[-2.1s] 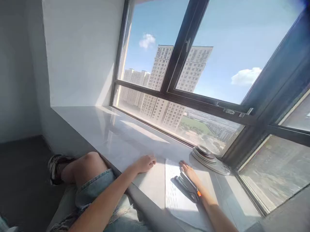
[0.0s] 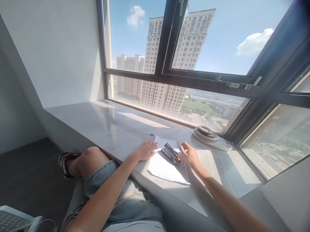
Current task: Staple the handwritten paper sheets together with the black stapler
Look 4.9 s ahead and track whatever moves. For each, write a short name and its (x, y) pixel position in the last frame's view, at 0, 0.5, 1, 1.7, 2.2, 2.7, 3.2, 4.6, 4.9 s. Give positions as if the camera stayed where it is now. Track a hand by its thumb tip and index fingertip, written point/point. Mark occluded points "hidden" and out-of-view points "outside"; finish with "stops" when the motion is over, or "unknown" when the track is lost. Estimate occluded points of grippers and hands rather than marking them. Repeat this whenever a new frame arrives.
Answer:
black stapler with orange button: (171, 154) (170, 152) (183, 145) (192, 144) (170, 153) (170, 156) stops
left hand: (155, 152)/(159, 149) (156, 154)/(162, 148) (156, 154)/(161, 149) (157, 154)/(161, 149) (154, 153)/(162, 146) (157, 156)/(164, 151) (158, 158)/(164, 151) stops
right hand: (180, 147)/(180, 149) (174, 157)/(173, 154) (185, 147)/(185, 143) (197, 144)/(198, 143) (172, 155)/(171, 150) (182, 154)/(175, 150) (181, 157)/(177, 155) stops

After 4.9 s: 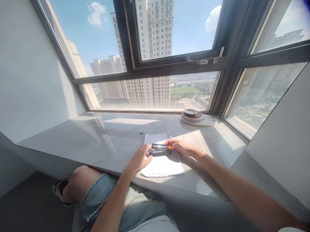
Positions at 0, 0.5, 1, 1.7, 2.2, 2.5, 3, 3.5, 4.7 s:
black stapler with orange button: (161, 150) (159, 149) (161, 148) (158, 146) (156, 148) (166, 139) (159, 147) (160, 149) (160, 149)
strip of staples: hidden hidden hidden hidden (143, 152) (143, 154) hidden hidden (180, 135)
left hand: (151, 156)/(154, 148) (150, 153)/(152, 152) (149, 151)/(148, 145) (140, 143)/(143, 140) (142, 147)/(145, 143) (144, 150)/(145, 145) (151, 148)/(153, 155) (155, 151)/(153, 161) (156, 153)/(157, 163)
right hand: (171, 149)/(166, 147) (163, 153)/(165, 151) (166, 151)/(164, 147) (170, 148)/(161, 147) (168, 149)/(158, 149) (169, 142)/(167, 139) (162, 147)/(162, 145) (158, 162)/(155, 163) (182, 135)/(181, 136)

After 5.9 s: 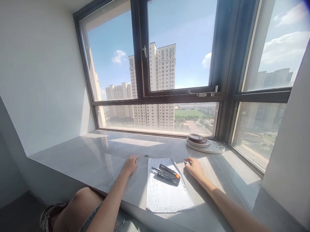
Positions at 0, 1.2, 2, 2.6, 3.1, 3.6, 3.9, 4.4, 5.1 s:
left hand: (136, 161)/(139, 158) (145, 161)/(148, 158) (144, 161)/(148, 161) (147, 158)/(151, 157) (152, 165)/(154, 162) (155, 170)/(158, 169) stops
right hand: (188, 165)/(186, 162) (187, 165)/(185, 162) (189, 165)/(189, 163) (182, 163)/(182, 164) (187, 165)/(185, 163) (185, 165)/(184, 163) stops

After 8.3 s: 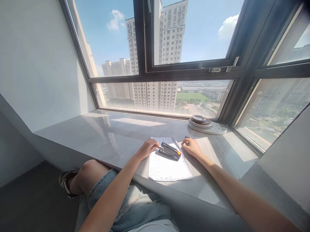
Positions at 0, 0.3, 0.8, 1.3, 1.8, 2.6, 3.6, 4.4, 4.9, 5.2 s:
right hand: (185, 145)/(183, 145) (184, 145)/(183, 145) (184, 145)/(183, 145) (184, 145)/(183, 145) (185, 145)/(183, 145) (180, 140)/(177, 132) (179, 143)/(172, 139) (178, 143)/(172, 141) stops

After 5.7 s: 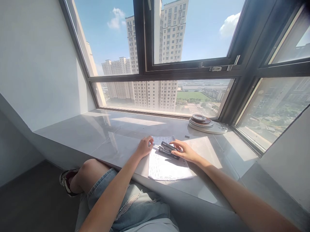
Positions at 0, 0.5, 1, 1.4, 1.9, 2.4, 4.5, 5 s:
black stapler with orange button: (169, 150) (168, 149) (169, 150) (170, 150) (171, 149) (171, 149) (138, 158) (138, 158)
left hand: (150, 145)/(153, 143) (151, 146)/(155, 144) (151, 148)/(157, 144) (153, 151)/(158, 142) (155, 155)/(160, 144) (152, 144)/(154, 139) (127, 147)/(125, 143) (127, 149)/(124, 147)
right hand: (172, 151)/(170, 145) (171, 154)/(169, 150) (171, 154)/(171, 152) (171, 154)/(170, 152) (171, 153)/(169, 149) (172, 154)/(172, 154) unknown

